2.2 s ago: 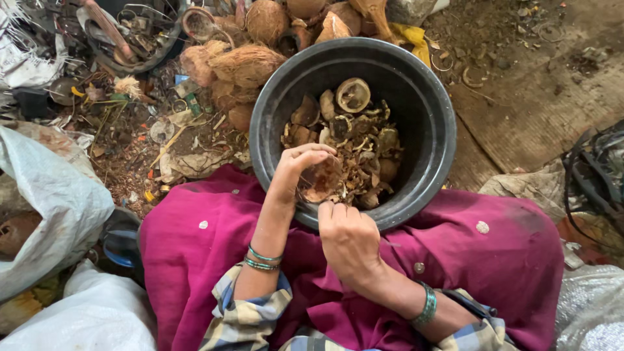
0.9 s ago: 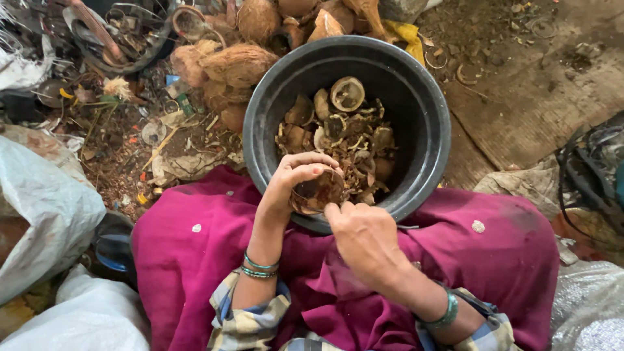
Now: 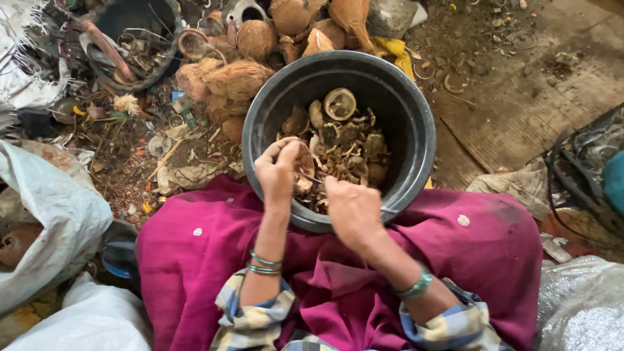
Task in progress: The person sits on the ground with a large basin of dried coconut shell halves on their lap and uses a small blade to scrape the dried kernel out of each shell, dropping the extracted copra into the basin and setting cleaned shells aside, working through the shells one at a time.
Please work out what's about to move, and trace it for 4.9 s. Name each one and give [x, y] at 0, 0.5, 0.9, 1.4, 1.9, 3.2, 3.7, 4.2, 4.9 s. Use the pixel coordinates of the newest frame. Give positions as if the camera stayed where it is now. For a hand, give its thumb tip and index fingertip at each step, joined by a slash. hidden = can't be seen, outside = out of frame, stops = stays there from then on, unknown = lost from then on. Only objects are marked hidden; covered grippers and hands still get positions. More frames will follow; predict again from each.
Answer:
brown coconut shell half: [300, 167] [314, 188] [317, 195] [307, 175] [308, 180] [305, 173] [312, 179] [313, 182] [296, 166]
small metal blade: [335, 190] [363, 206] [354, 209] [345, 212] [359, 195] [355, 189] [343, 199] [362, 193] [375, 182]
left hand: [294, 142]/[298, 139] [313, 167]/[326, 165] [319, 180]/[332, 178] [308, 152]/[313, 150] [298, 158]/[312, 153] [298, 147]/[302, 141] [309, 160]/[315, 153] [312, 159]/[318, 152] [294, 152]/[292, 140]
right hand: [336, 191]/[334, 193] [347, 217]/[348, 219] [335, 231]/[334, 219] [327, 211]/[327, 210] [353, 197]/[350, 196] [343, 190]/[345, 191] [335, 200]/[341, 200] [343, 191]/[352, 193] [357, 177]/[367, 183]

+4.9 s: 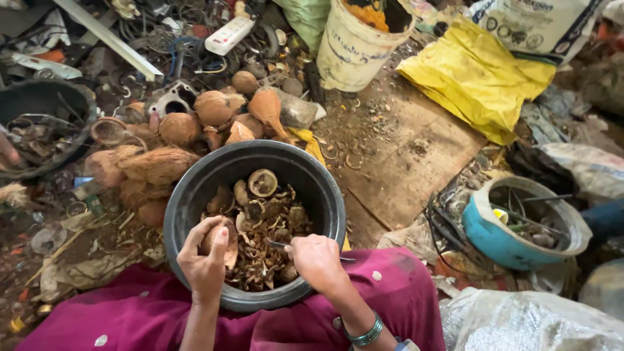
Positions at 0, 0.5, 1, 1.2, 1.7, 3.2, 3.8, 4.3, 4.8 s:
brown coconut shell half: [223, 244] [246, 265] [236, 243] [235, 245] [242, 251] [230, 259] [224, 250] [223, 247] [227, 256]
small metal blade: [301, 251] [265, 239] [267, 234] [267, 234] [280, 275] [272, 285] [263, 267] [257, 253] [254, 263]
left hand: [221, 230]/[218, 219] [213, 224]/[248, 215] [192, 238]/[219, 218] [183, 238]/[215, 220] [214, 239]/[234, 225] [187, 224]/[230, 229] [180, 229]/[224, 227] [190, 232]/[225, 224] [175, 227]/[224, 227]
right hand: [284, 248]/[294, 253] [258, 249]/[260, 235] [261, 248]/[259, 249] [255, 248]/[258, 247] [296, 279]/[277, 269] [260, 291]/[270, 291] [257, 282]/[255, 284] [269, 255]/[265, 257] [255, 267]/[256, 254]

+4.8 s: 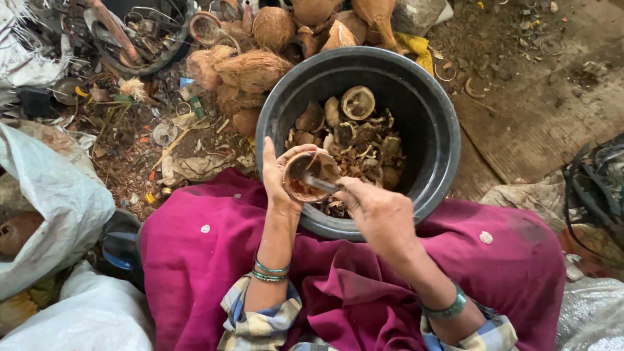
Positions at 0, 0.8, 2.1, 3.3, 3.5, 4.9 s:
brown coconut shell half: [310, 176] [311, 173] [306, 169] [328, 184] [326, 174] [328, 179]
small metal blade: [338, 191] [349, 180] [347, 177] [367, 173] [365, 171] [369, 178]
left hand: [264, 139]/[311, 147] [261, 142]/[307, 146] [264, 140]/[306, 141] [288, 141]/[329, 157] [286, 140]/[322, 142] [318, 166]/[328, 151]
right hand: [339, 196]/[342, 183] [362, 189]/[349, 172] [366, 188]/[353, 169] [374, 179]/[371, 178] [366, 175]/[367, 175] [365, 180]/[370, 182]

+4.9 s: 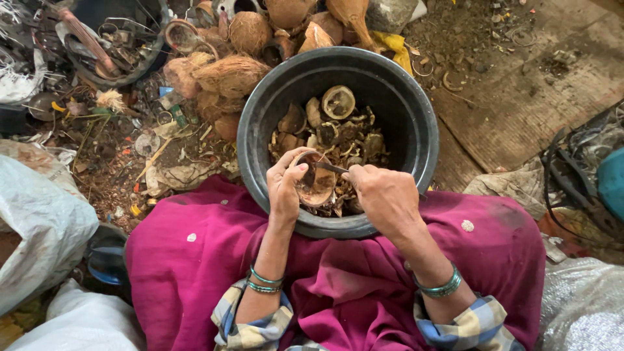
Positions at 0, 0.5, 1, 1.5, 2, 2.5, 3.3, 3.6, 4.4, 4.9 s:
brown coconut shell half: [314, 179] [315, 179] [309, 173] [321, 185] [319, 188] [324, 186] [327, 173] [316, 160] [321, 183] [312, 184]
small metal blade: [353, 175] [354, 174] [339, 177] [354, 181] [358, 183] [359, 178] [352, 174] [366, 158] [345, 173] [343, 207]
left hand: [302, 167]/[312, 152] [306, 163]/[315, 151] [299, 155]/[307, 145] [314, 176]/[324, 155] [312, 175]/[325, 159] [315, 169]/[330, 160] [316, 149]/[329, 146] [298, 138]/[308, 129] [289, 141]/[327, 147] [284, 145]/[314, 155]
right hand: [350, 178]/[354, 179] [347, 176]/[362, 180] [340, 181]/[348, 188] [351, 181]/[364, 185] [356, 184]/[363, 188] [355, 179]/[363, 178] [350, 179]/[352, 166] [368, 161]/[374, 151] [339, 173]/[339, 156] [359, 217]/[353, 204]

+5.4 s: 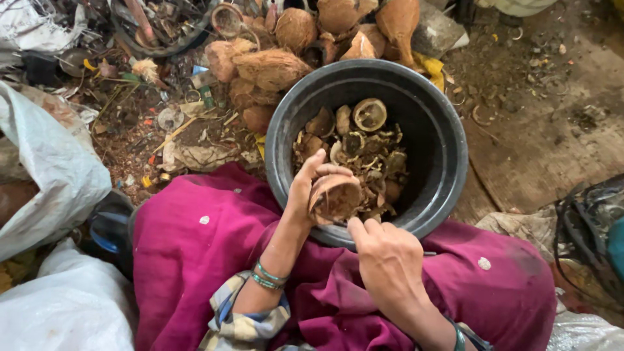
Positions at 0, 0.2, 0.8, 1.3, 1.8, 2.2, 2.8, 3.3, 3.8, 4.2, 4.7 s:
brown coconut shell half: [334, 199] [328, 188] [333, 203] [334, 214] [333, 210] [333, 207] [327, 191] [329, 219] [322, 193] [317, 191] [321, 209]
small metal blade: [360, 234] [351, 222] [367, 218] [360, 228] [367, 247] [365, 242] [365, 219] [363, 251] [356, 232] [364, 215] [347, 239]
left hand: [318, 153]/[348, 175] [299, 143]/[336, 160] [321, 159]/[359, 166] [321, 189]/[353, 185] [327, 188]/[353, 184] [338, 186]/[353, 181] [323, 170]/[339, 164] [334, 211]/[353, 205] [330, 173]/[340, 167] [308, 171]/[328, 162] [306, 190]/[334, 183]
right hand: [363, 241]/[358, 232] [350, 236]/[347, 228] [374, 224]/[366, 217] [370, 234]/[369, 229] [371, 251]/[372, 248] [360, 246]/[357, 242] [374, 222]/[368, 222] [357, 254]/[356, 250] [352, 237]/[348, 233] [361, 215]/[366, 219] [343, 242]/[349, 246]

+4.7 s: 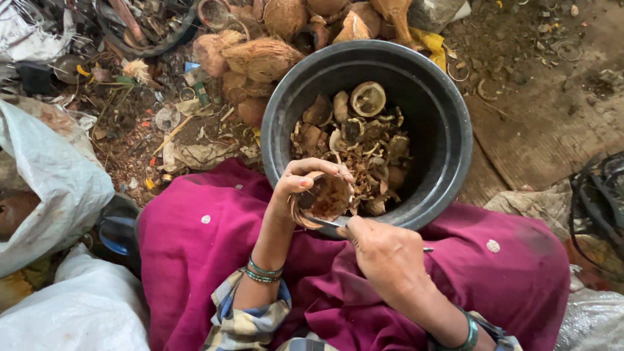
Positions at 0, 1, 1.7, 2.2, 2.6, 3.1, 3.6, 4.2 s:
brown coconut shell half: [322, 200] [326, 174] [326, 210] [322, 186] [326, 181] [325, 208] [321, 181] [322, 196]
small metal blade: [351, 229] [371, 207] [356, 238] [359, 220] [371, 193] [353, 230] [359, 215] [367, 218]
left hand: [305, 182]/[333, 173] [336, 162]/[331, 148] [326, 200]/[349, 192] [333, 164]/[339, 157] [336, 159]/[340, 148] [322, 193]/[346, 185] [332, 159]/[337, 152] [310, 177]/[336, 169]
right hand: [347, 233]/[353, 236] [365, 204]/[366, 207] [357, 248]/[357, 245] [349, 219]/[351, 221] [368, 193]/[377, 200] [356, 240]/[354, 237] [351, 214]/[349, 214] [362, 221]/[371, 223]

